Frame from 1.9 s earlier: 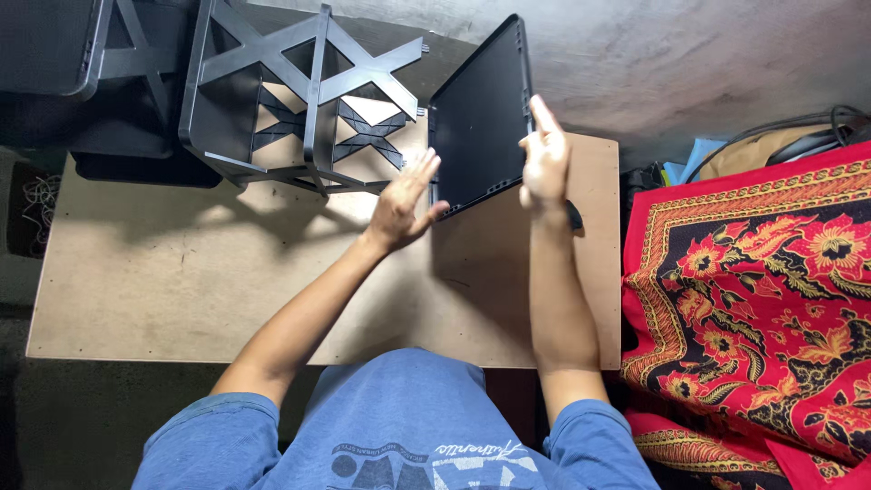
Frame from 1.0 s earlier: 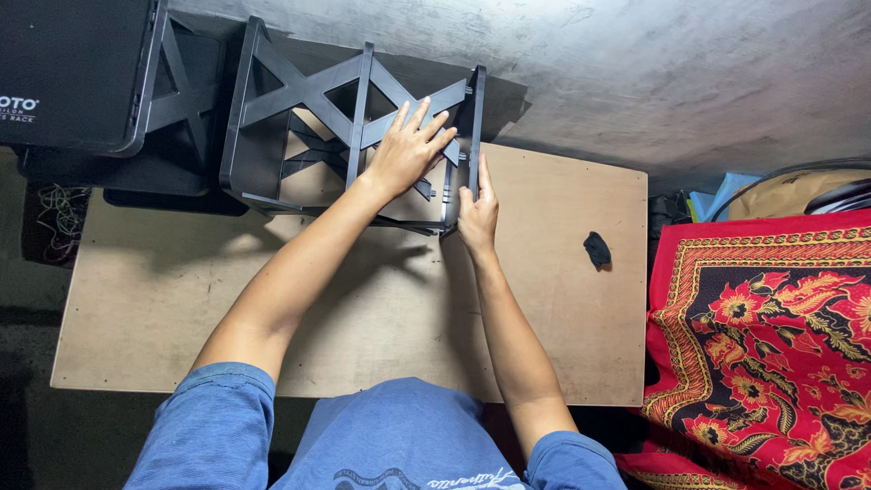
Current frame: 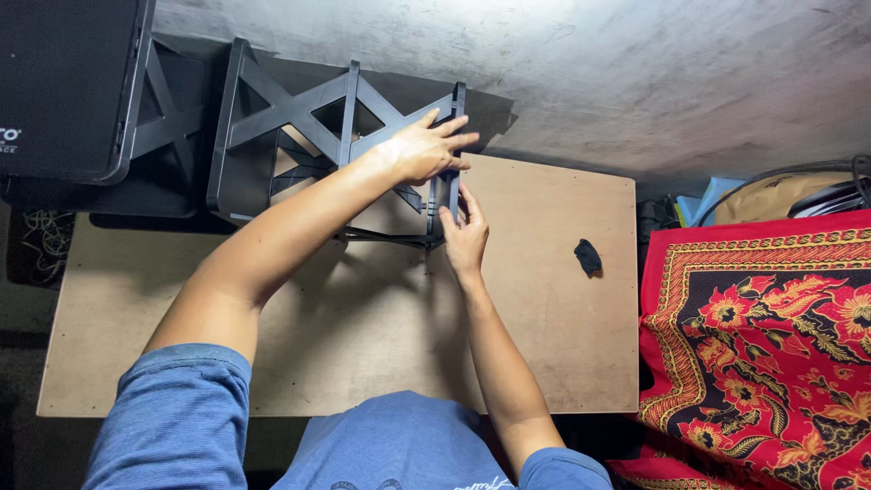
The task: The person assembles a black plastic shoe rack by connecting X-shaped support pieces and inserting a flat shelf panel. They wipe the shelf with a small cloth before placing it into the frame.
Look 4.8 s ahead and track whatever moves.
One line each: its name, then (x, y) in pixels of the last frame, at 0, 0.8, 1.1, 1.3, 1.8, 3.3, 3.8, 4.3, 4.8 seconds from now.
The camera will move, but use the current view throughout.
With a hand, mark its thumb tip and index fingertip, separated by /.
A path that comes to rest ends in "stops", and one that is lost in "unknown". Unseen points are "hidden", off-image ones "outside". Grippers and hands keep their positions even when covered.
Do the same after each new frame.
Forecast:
black plastic shelf panel: (446, 163) (450, 171) (453, 171) (449, 173) (449, 172) (453, 238) (447, 240) stops
black rack frame with X-shaped supports: (333, 147) (344, 158) (348, 156) (346, 156) (343, 159) (339, 236) (332, 240) stops
left hand: (437, 167)/(468, 166) (409, 169)/(419, 107) (410, 157)/(412, 110) (411, 160)/(413, 115) (396, 181)/(368, 131) (354, 168)/(318, 125) (396, 175)/(376, 142) (432, 214)/(424, 186) (411, 265)/(458, 212)
right hand: (442, 207)/(460, 181) (462, 143)/(474, 129) (440, 103)/(458, 114) (441, 103)/(459, 113) (464, 166)/(460, 153) (453, 163)/(452, 183) (468, 194)/(455, 178) (460, 203)/(460, 178) (449, 259)/(462, 232)

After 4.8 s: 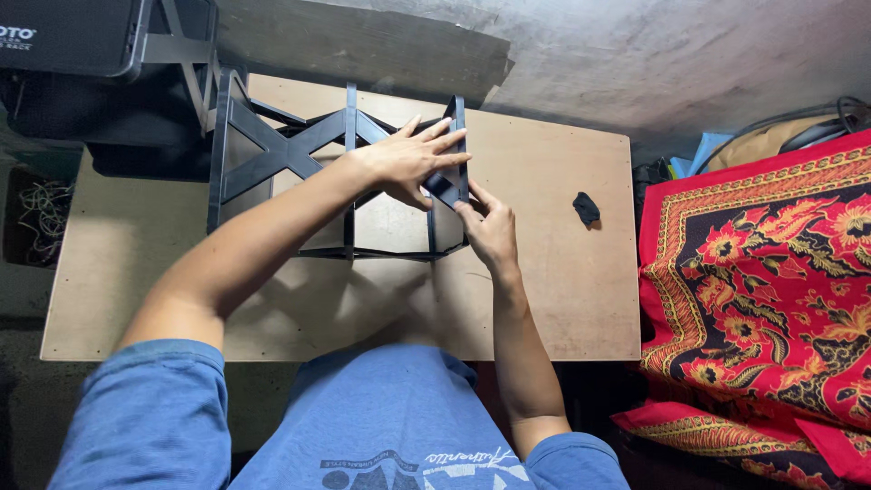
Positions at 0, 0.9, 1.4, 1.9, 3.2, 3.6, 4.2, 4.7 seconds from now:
black plastic shelf panel: (452, 180) (457, 185) (454, 178) (476, 175) (460, 186) (468, 184) (466, 183) (472, 178)
black rack frame with X-shaped supports: (344, 171) (353, 178) (353, 169) (359, 164) (360, 174) (364, 173) stops
left hand: (421, 210)/(466, 156) (416, 193)/(389, 134) (385, 196)/(349, 155) (398, 118)/(367, 124) (413, 133)/(399, 100) (456, 167)/(453, 149) (458, 166)/(453, 143) (432, 214)/(493, 177)
right hand: (459, 200)/(469, 176) (453, 212)/(473, 192) (452, 214)/(470, 191) (499, 144)/(507, 119) (472, 157)/(473, 133) (471, 173)/(477, 136) (468, 178)/(475, 146) (459, 225)/(470, 199)

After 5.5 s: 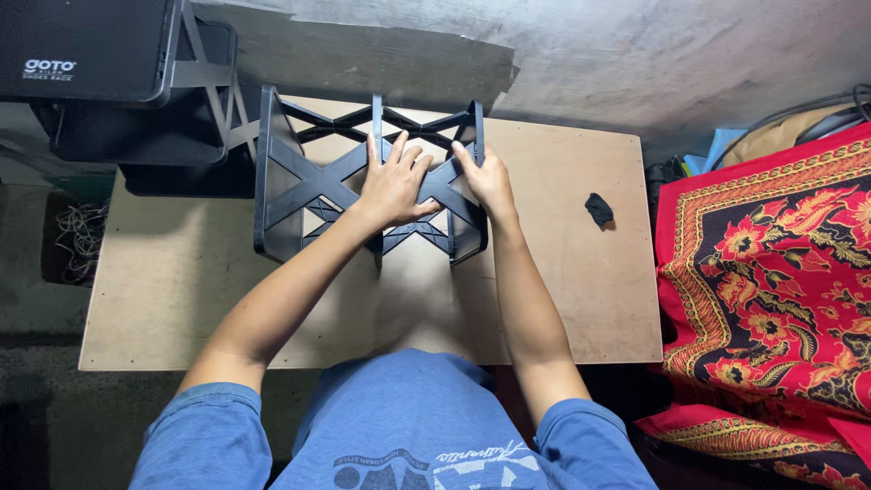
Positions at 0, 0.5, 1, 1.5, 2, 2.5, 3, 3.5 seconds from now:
black plastic shelf panel: (471, 184) (466, 183) (479, 135) (414, 86) (365, 85) (367, 87) (327, 68) (305, 61)
black rack frame with X-shaped supports: (373, 180) (371, 177) (371, 164) (380, 155) (362, 157) (361, 157) (335, 141) (316, 134)
left hand: (439, 209)/(428, 156) (436, 206)/(432, 165) (418, 162)/(412, 117) (324, 111)/(320, 68) (304, 122)/(308, 113) (364, 220)/(345, 195) (341, 212)/(328, 185) (328, 204)/(312, 177)
right hand: (457, 150)/(468, 149) (455, 146)/(472, 148) (510, 165)/(481, 171) (494, 118)/(474, 117) (451, 115)/(444, 94) (422, 197)/(428, 180) (395, 171)/(407, 147) (378, 168)/(392, 139)

